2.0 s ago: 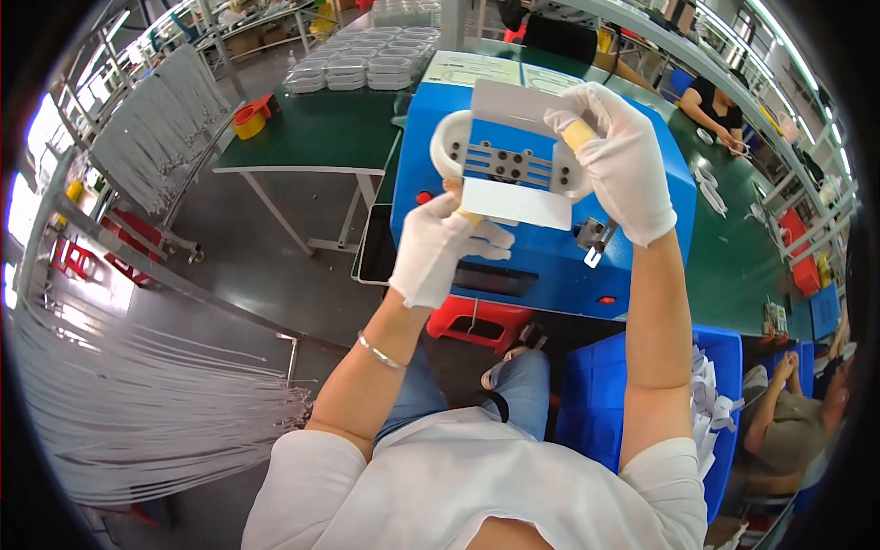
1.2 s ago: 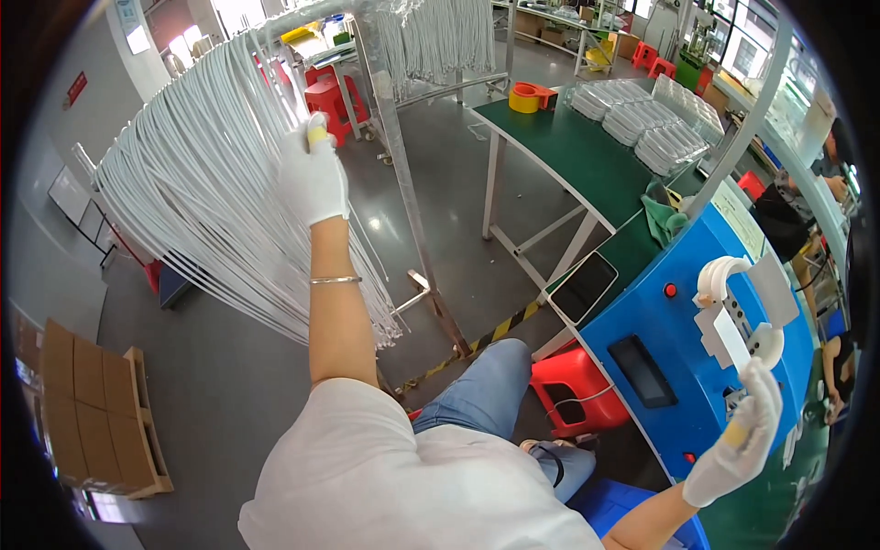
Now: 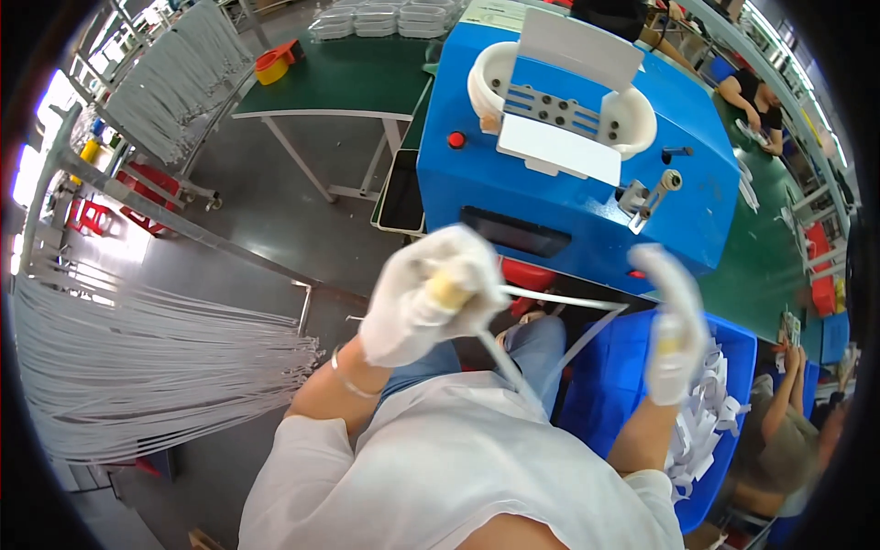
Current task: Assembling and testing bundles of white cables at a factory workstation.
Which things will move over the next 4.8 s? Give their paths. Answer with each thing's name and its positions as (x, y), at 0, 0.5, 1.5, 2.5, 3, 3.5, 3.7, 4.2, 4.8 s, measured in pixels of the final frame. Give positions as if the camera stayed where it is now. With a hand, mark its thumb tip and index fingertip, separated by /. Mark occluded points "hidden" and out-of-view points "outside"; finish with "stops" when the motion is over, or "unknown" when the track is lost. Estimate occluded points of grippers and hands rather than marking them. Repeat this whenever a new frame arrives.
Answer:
white paper cable sleeve: (558, 148) (558, 148) (558, 148) (558, 148) (558, 148) (558, 148) (558, 148) (558, 148) (561, 122)
white cable: (577, 302) (553, 324) (623, 319) (693, 313) (690, 211) (613, 161) (611, 157) (632, 135) (565, 66)
left hand: (452, 255)/(474, 278) (467, 93)/(468, 98) (341, 171)/(339, 129) (481, 354)/(496, 337) (527, 365)/(538, 359) (524, 318)/(553, 277) (500, 71)/(513, 65) (568, 38)/(589, 43) (543, 63)/(548, 47)
right hand: (670, 317)/(655, 272) (694, 269)/(689, 272) (766, 208)/(759, 212) (727, 236)/(715, 246) (724, 237)/(714, 253) (714, 209)/(712, 208) (725, 179)/(727, 178) (627, 22)/outside (615, 105)/(603, 72)

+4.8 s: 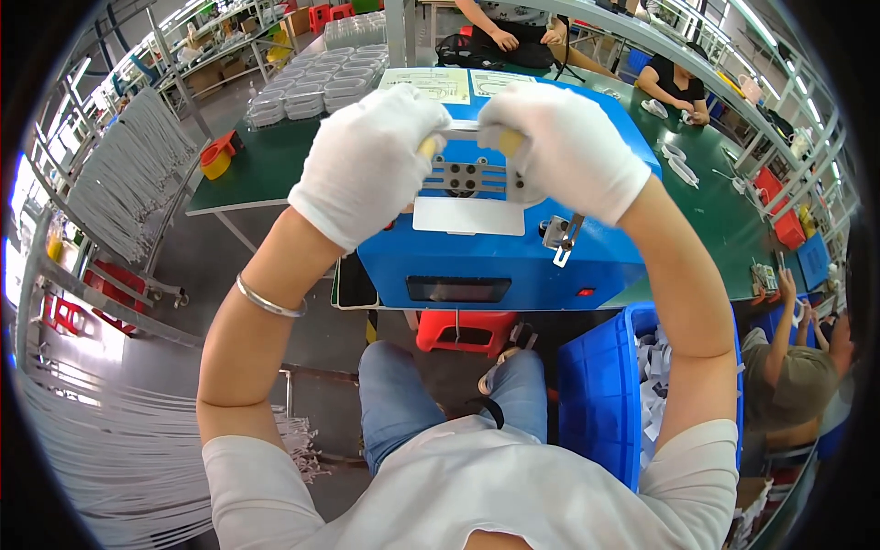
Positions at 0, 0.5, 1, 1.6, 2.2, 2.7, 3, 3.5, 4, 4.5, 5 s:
white paper cable sleeve: (467, 186) (470, 183) (468, 182) (469, 181) (545, 144) (708, 259) stops
white cable: (465, 128) (448, 125) (446, 126) (471, 167) (582, 245) (702, 261) stops
white paper cable sleeve: hidden hidden hidden hidden hidden hidden (684, 366) (622, 318) (484, 172) (468, 167) (470, 174)
left hand: (439, 138)/(441, 121) (433, 133)/(438, 104) (435, 136)/(439, 119) (387, 185)/(384, 139) (545, 385)/(491, 144) (419, 328)/(400, 272) (443, 310)/(427, 267) (593, 338)/(605, 264) (386, 131)/(390, 105) (440, 224)/(453, 235) (171, 299)/(145, 295)
right hand: (515, 151)/(498, 124) (488, 126)/(472, 118) (496, 128)/(485, 111) (516, 114)/(481, 116) (582, 80)/(579, 88) (711, 334)/(707, 322) (696, 358)/(697, 350) (659, 283)/(648, 276) (556, 156)/(547, 132) (522, 122)/(516, 103) (599, 150)/(591, 119)

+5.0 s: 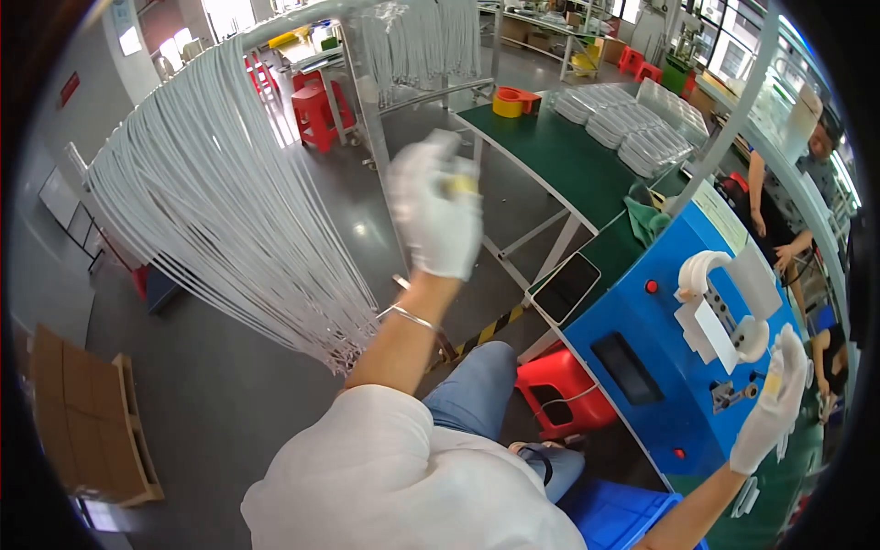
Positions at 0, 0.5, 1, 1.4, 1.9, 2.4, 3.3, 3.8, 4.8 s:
white cable: hidden (254, 129) (563, 280) (645, 376) (581, 521) (644, 476) (642, 410) (633, 464) (670, 509)
left hand: (462, 166)/(450, 141) (269, 135)/(257, 133) (629, 422)/(627, 434) (601, 363)/(624, 340) (579, 519)/(635, 491) (505, 293)/(497, 324) (676, 257)/(670, 262) (677, 273)/(672, 264) (575, 392)/(585, 387)
right hand: (780, 355)/(789, 332) (748, 400)/(762, 347) (660, 362)/(634, 290) (721, 474)/(711, 441) (608, 533)/(589, 530) (667, 530)/(683, 510) (728, 500)/(721, 496) (768, 492)/(761, 492) (773, 473)/(767, 474)

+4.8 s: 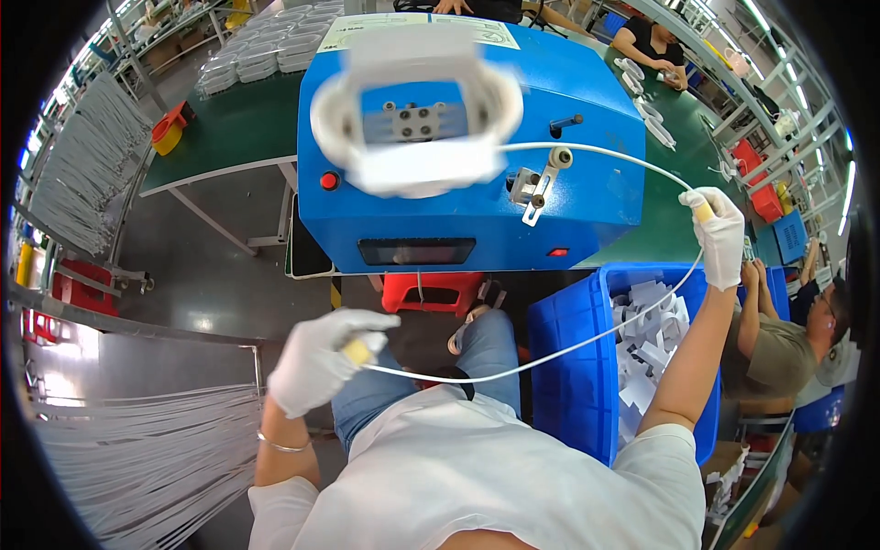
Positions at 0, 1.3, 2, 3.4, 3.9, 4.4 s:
white cable: (605, 333) (592, 172) (522, 111) (389, 65) (393, 63) (405, 106)
left hand: (382, 338)/(389, 319) (494, 361)/(505, 334) (429, 32)/(486, 30) (382, 78)/(388, 52) (375, 79)/(381, 63) (312, 135)/(314, 88)
right hand: (692, 191)/(686, 196) (612, 191)/(601, 206) outside (450, 68)/(427, 52) (421, 68)/(427, 63) (443, 83)/(429, 66)

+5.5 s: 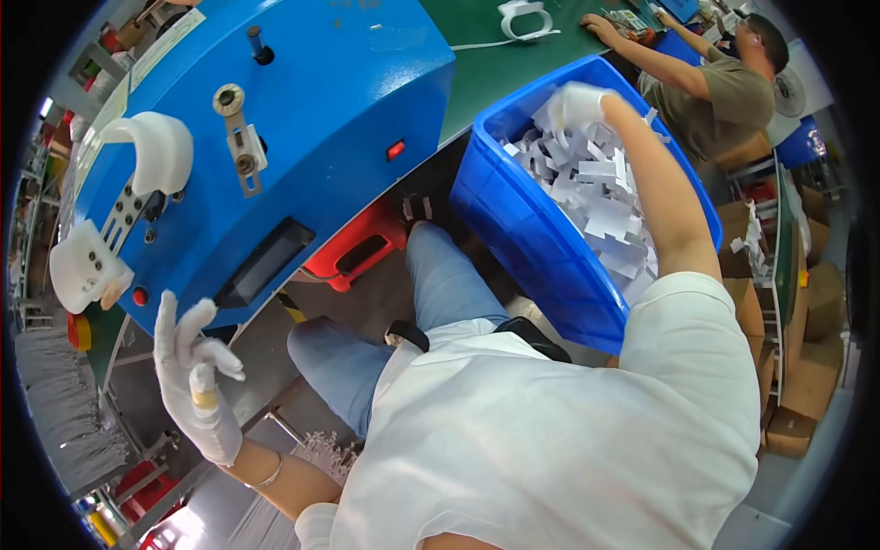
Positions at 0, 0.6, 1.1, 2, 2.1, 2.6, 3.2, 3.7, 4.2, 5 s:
white paper cable sleeve: (553, 117) (562, 114) (113, 211) (111, 209) (123, 206) (98, 229) stops
white cable: hidden hidden hidden hidden hidden hidden (114, 503) (193, 397) (288, 370) (309, 332)
left hand: (203, 370)/(168, 295) (288, 277)/(283, 239) (68, 290)/(51, 270) (159, 265)/(174, 234) (172, 243)/(190, 225) outside (143, 476)/(139, 460) (166, 502)/(154, 456) (189, 486)/(215, 440) (87, 293)/(99, 285)
right hand: (565, 130)/(556, 125) (581, 72)/(579, 64) (224, 5)/(211, 8) (89, 146)/(92, 135) (90, 146)/(93, 134) (171, 95)/(134, 81) (130, 431)/(88, 376) (257, 276)/(277, 287) (432, 142)/(397, 80) (495, 44)/(492, 62)

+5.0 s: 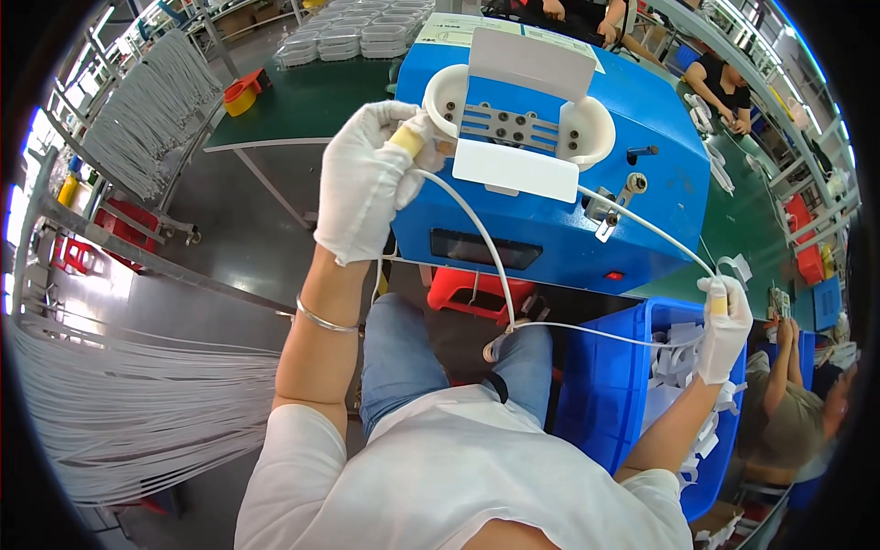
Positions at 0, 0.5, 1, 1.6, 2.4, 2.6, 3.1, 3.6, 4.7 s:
white cable: (516, 324) (574, 370) (602, 336) (701, 327) (694, 219) (641, 176) (590, 165) (504, 265) (374, 219)
left hand: (424, 113)/(427, 121) (425, 135)/(416, 128) (299, 188)/(303, 158) (499, 372)/(511, 360) (513, 370)/(524, 363) (551, 355)/(567, 333) (445, 290)/(464, 268) (385, 156)/(468, 170) (311, 99)/(341, 90)
right hand: (718, 278)/(707, 283) (745, 204)/(740, 205) (741, 213)/(735, 220) (731, 247)/(724, 258) (714, 233)/(709, 240) (693, 218)/(689, 230) (688, 169)/(688, 167) (584, 339)/(579, 336) (574, 293)/(565, 261)

